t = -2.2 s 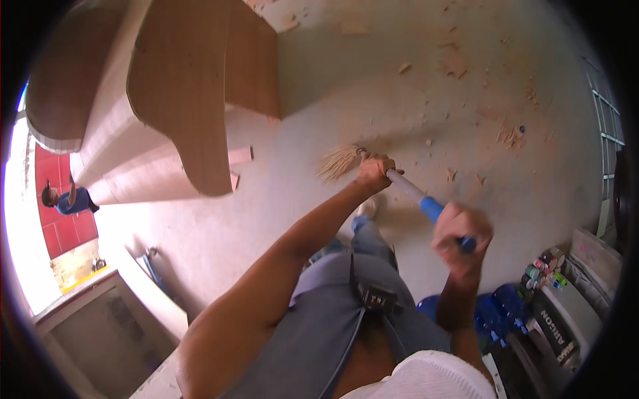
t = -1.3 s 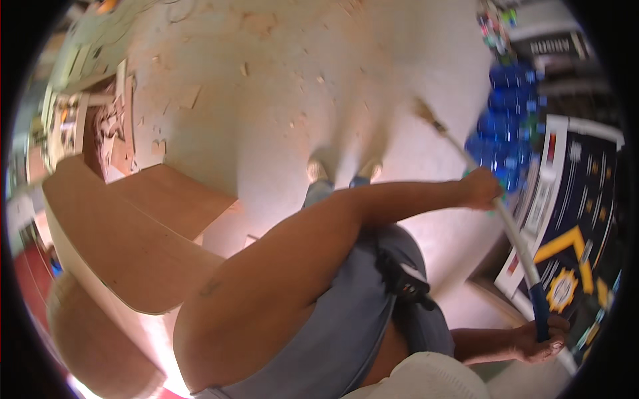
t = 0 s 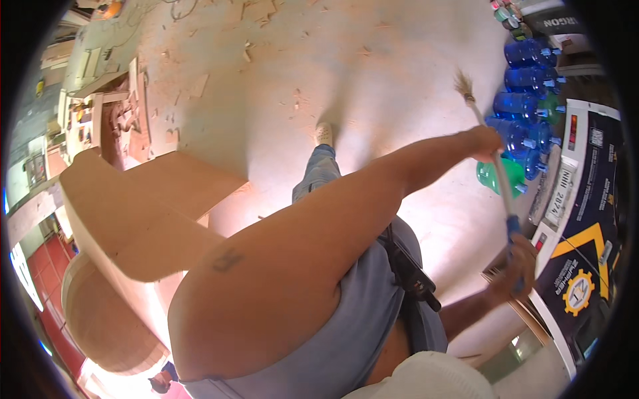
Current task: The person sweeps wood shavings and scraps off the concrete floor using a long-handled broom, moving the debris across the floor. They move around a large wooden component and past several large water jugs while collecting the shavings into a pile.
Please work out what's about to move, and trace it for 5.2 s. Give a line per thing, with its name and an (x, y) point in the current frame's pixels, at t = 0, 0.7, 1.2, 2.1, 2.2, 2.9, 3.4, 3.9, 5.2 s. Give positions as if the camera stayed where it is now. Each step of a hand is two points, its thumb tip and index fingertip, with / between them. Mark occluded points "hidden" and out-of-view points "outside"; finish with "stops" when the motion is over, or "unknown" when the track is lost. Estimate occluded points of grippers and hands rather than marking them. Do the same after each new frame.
long-handled straw broom with blue grip: (490, 146) (331, 59) (386, 47) (347, 96) (338, 101) (476, 250) (347, 184) (442, 280) (303, 152)
left hand: (492, 160)/(494, 154) (355, 73)/(347, 70) (398, 65)/(398, 59) (373, 106)/(369, 101) (356, 109)/(354, 104) (479, 239)/(473, 227) (357, 174)/(347, 170) (441, 278)/(443, 270) (324, 152)/(316, 148)
right hand: (519, 255)/(513, 250) (428, 124)/(423, 118) (417, 72)/(413, 64) (390, 153)/(387, 146) (383, 154)/(379, 147) (463, 358)/(464, 350) (396, 269)/(395, 267) (423, 383)/(424, 381) (350, 228)/(351, 226)

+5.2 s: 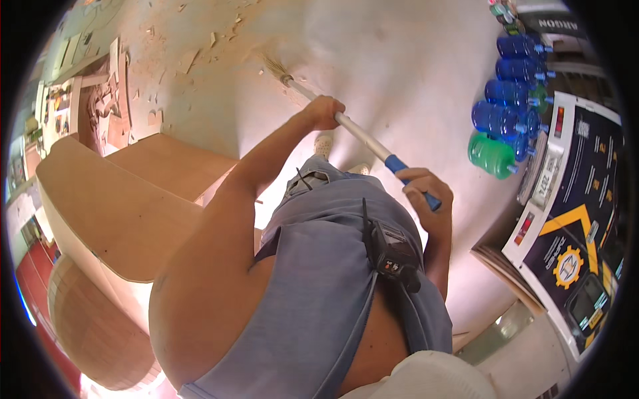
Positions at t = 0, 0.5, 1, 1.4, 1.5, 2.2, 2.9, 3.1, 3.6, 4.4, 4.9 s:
long-handled straw broom with blue grip: (337, 117) (349, 58) (334, 55) outside outside outside hidden hidden outside outside outside
left hand: (345, 122)/(337, 117) (359, 69)/(348, 66) (344, 61)/(336, 70) outside outside outside outside outside outside outside outside
right hand: (411, 191)/(410, 190) (496, 41)/(481, 40) outside outside unknown

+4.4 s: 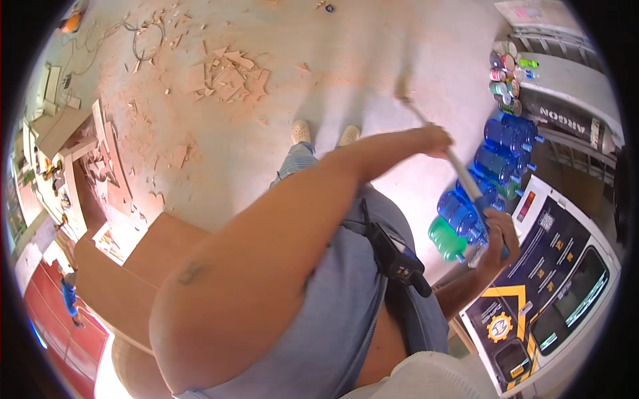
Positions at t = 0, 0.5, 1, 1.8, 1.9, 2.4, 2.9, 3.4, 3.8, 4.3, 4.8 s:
long-handled straw broom with blue grip: (447, 153) (296, 140) (436, 207) (461, 214) (482, 220) (408, 219) (492, 224) (424, 155) (507, 108) (393, 62) (522, 42)
left hand: (443, 161)/(440, 150) (296, 137)/(294, 134) (429, 192)/(425, 183) (455, 205)/(451, 194) (476, 213)/(476, 204) (396, 219)/(396, 210) (482, 225)/(483, 215) (421, 163)/(412, 152) (485, 114)/(485, 103) (386, 71)/(377, 65) (502, 53)/(497, 44)
right hand: (494, 229)/(490, 223) (373, 208)/(365, 201) (473, 320)/(471, 310) (477, 323)/(476, 315) (486, 330)/(484, 323) (452, 290)/(451, 286) (505, 324)/(503, 314) (496, 213)/(491, 214) (561, 191)/(556, 183) (494, 85)/(489, 85) (576, 86)/(572, 86)

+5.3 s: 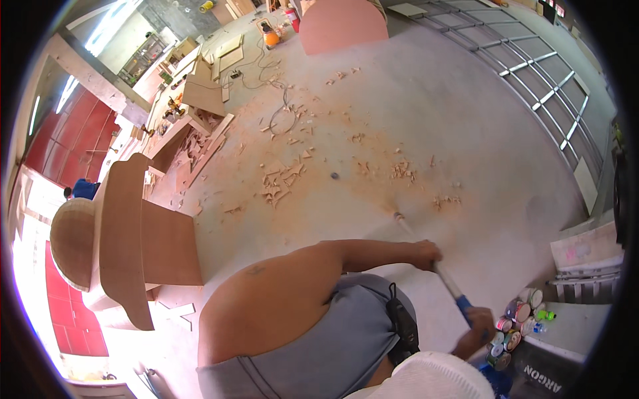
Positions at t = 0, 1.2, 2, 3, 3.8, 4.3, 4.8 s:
long-handled straw broom with blue grip: (436, 264) (431, 190) (388, 173) (376, 195) (500, 167) (451, 143) (510, 128)
left hand: (433, 275)/(432, 264) (436, 216)/(433, 207) (392, 192)/(387, 188) (382, 218)/(375, 214) (501, 193)/(499, 188) (446, 167)/(440, 162) (513, 151)/(512, 147)
right hand: (477, 317)/(473, 322) (498, 230)/(492, 230) (425, 191)/(420, 187) (421, 199)/(417, 201) (549, 176)/(545, 183) (502, 151)/(500, 152) (539, 127)/(536, 130)

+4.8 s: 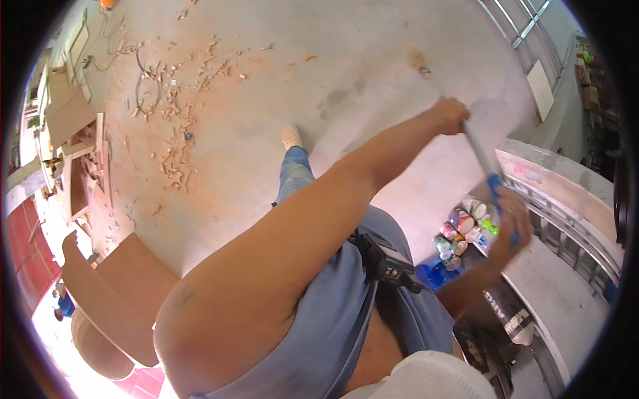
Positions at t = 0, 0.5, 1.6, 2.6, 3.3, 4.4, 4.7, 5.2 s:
long-handled straw broom with blue grip: (462, 124) (295, 108) (227, 48) outside outside outside hidden outside
left hand: (457, 133)/(457, 123) (301, 117)/(302, 107) (266, 43)/(253, 48) outside outside outside unknown
right hand: (507, 216)/(503, 208) (394, 146)/(385, 138) (291, 28)/(283, 24) outside unknown

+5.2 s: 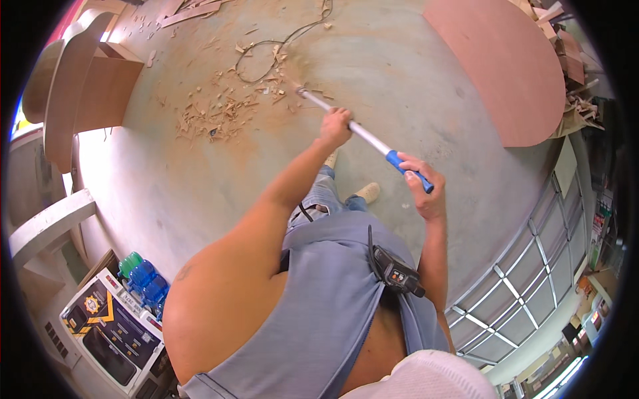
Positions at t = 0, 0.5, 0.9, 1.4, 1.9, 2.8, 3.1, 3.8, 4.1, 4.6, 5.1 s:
long-handled straw broom with blue grip: (350, 125) (428, 147) (400, 176) (388, 237) (331, 245) (391, 220) (473, 158) (471, 48) (440, 36) outside outside
left hand: (354, 125)/(351, 120) (440, 168)/(429, 153) (401, 188)/(402, 179) (393, 240)/(384, 225) (332, 232)/(334, 226) (388, 219)/(387, 208) (467, 177)/(464, 167) (473, 76)/(463, 66) (433, 62)/(425, 56) outside (340, 2)/(334, 7)
right hand: (410, 176)/(404, 168) (513, 318)/(512, 294) (441, 262)/(438, 252) (396, 378)/(397, 369) (348, 324)/(346, 321) (416, 334)/(414, 326) (478, 262)/(478, 249) (553, 130)/(548, 126) (525, 52)/(518, 55) unknown

